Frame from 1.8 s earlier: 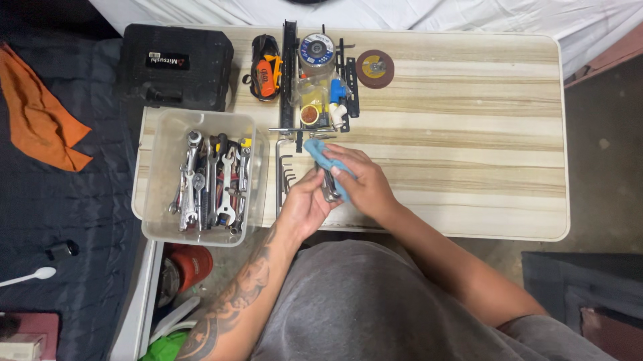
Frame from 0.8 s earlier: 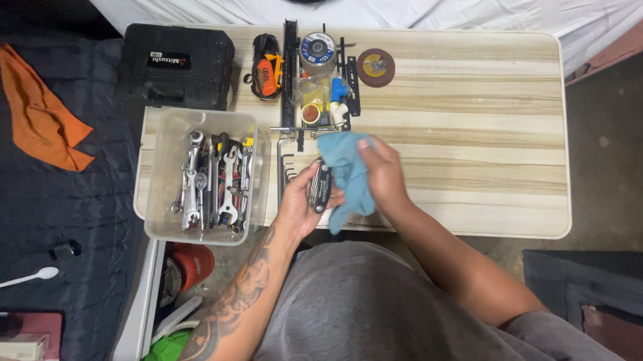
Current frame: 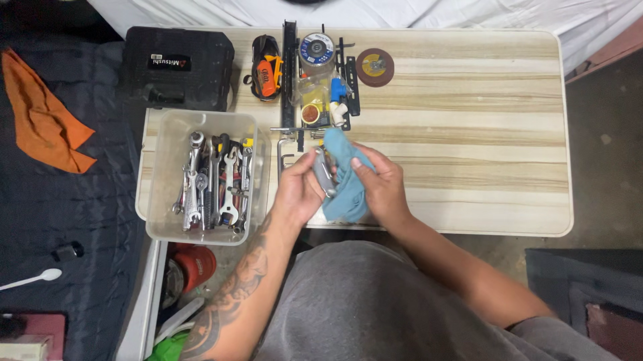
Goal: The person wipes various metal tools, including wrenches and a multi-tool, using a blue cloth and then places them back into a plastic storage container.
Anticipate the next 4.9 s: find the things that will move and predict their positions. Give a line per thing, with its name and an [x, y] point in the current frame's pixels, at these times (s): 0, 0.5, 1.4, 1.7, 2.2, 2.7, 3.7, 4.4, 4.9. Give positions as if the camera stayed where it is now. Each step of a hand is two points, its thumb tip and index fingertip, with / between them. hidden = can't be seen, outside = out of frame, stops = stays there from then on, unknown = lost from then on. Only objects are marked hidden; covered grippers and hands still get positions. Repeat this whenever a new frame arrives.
blue cloth: [348, 180] [301, 163] [349, 193] [365, 190] [365, 205] [354, 220] [357, 163] [388, 159] [340, 167]
folding metal multi-tool: [325, 173] [326, 178] [330, 187] [334, 197] [339, 197] [334, 182] [334, 190] [333, 194] [327, 202]
left hand: [309, 147]/[326, 148] [279, 140]/[311, 143] [315, 152]/[336, 162] [319, 159]/[341, 182] [326, 160]/[350, 184] [322, 155]/[341, 161] [336, 166]/[340, 162] [339, 180]/[335, 173] [327, 176]/[334, 181]
right hand: [350, 165]/[344, 149] [313, 191]/[302, 166] [333, 199]/[337, 162] [357, 157]/[357, 148] [350, 165]/[357, 142] [337, 192]/[335, 176] [378, 154]/[375, 130] [407, 139]/[395, 142] [357, 180]/[351, 173]

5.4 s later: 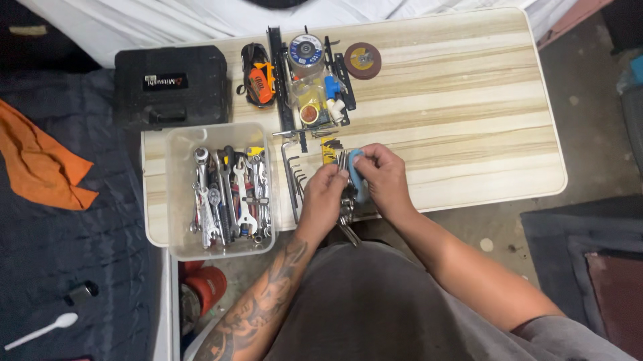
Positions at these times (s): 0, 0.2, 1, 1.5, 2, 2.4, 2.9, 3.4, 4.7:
blue cloth: [357, 175] [347, 179] [353, 200] [353, 194] [344, 178] [360, 182] [377, 194] [385, 160] [385, 186]
folding metal multi-tool: [346, 199] [338, 206] [337, 219] [329, 222] [338, 217] [345, 214] [362, 209] [370, 203] [361, 204]
left hand: [345, 172]/[346, 178] [336, 175]/[336, 181] [335, 192]/[338, 202] [327, 190]/[335, 202] [330, 190]/[345, 201] [341, 186]/[352, 195] [359, 182]/[366, 191] [362, 173]/[366, 186] [354, 177]/[356, 190]
right hand: [357, 160]/[355, 160] [347, 175]/[346, 172] [356, 177]/[347, 186] [359, 172]/[349, 181] [341, 186]/[337, 185] [406, 150]/[358, 171] [364, 173]/[365, 174] [376, 168]/[381, 168] [376, 175]/[375, 172]

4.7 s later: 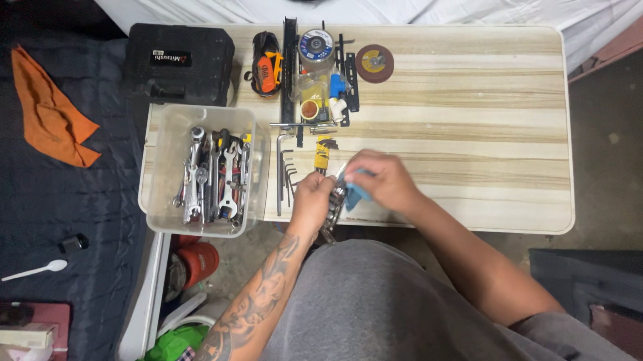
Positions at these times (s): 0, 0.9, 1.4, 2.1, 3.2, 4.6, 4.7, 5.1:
blue cloth: [356, 190] [359, 187] [364, 190] [362, 183] stops
left hand: [332, 177]/[332, 190] [340, 168]/[351, 195] [341, 170]/[352, 201] [334, 162]/[349, 193] [335, 169]/[344, 183] [348, 166]/[354, 180] [348, 167]/[355, 181] [337, 163]/[344, 177]
right hand: [348, 178]/[348, 175] [357, 176]/[351, 169] [360, 163]/[355, 164] [351, 174]/[349, 171] [382, 153]/[367, 153] [361, 170]/[364, 167] [362, 166]/[365, 161] [380, 159]/[384, 154]

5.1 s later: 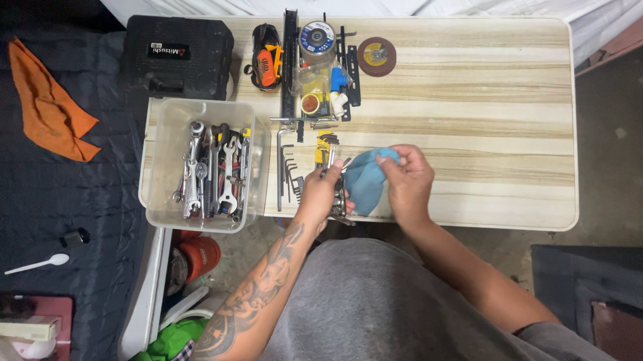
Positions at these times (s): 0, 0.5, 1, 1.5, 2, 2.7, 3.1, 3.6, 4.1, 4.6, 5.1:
blue cloth: [367, 178] [355, 181] [343, 175] [356, 180] [365, 167] [343, 174] [370, 156] [370, 159] [348, 180] [374, 169] [368, 178]
folding metal multi-tool: [338, 196] [338, 196] [336, 199] [338, 194] [334, 199] [349, 210] [346, 208] [339, 203] [337, 207] [324, 184] [339, 186]
left hand: [338, 161]/[344, 175] [336, 159]/[343, 172] [323, 160]/[338, 175] [320, 155]/[347, 174] [343, 177]/[349, 175] [364, 188]/[367, 188] [362, 192]/[370, 201] [331, 159]/[365, 188] [323, 150]/[351, 166] [327, 161]/[325, 154] [325, 165]/[329, 162]
right hand: [381, 157]/[385, 151] [356, 179]/[355, 174] [349, 191]/[339, 179] [351, 192]/[352, 166] [387, 152]/[377, 141] [351, 163]/[345, 177] [400, 135]/[376, 133] [382, 140]/[365, 144] [356, 182]/[343, 189] [401, 151]/[375, 141] [362, 179]/[357, 172]

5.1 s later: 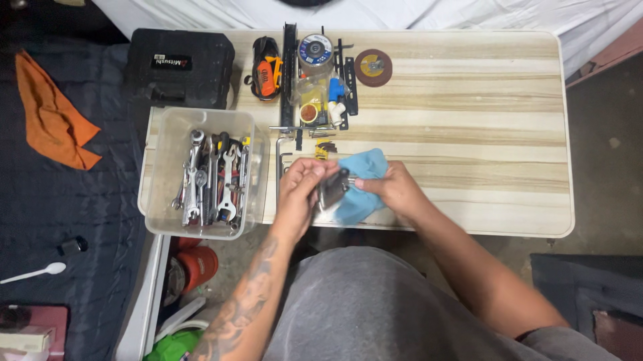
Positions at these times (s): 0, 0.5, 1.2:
blue cloth: [362, 180] [364, 168] [362, 162]
folding metal multi-tool: [334, 189] [339, 198] [347, 201]
left hand: [319, 168]/[323, 165] [336, 172]/[345, 181] [349, 178]/[345, 177]
right hand: [356, 181]/[351, 175] [391, 151]/[362, 153] [358, 159]/[356, 158]

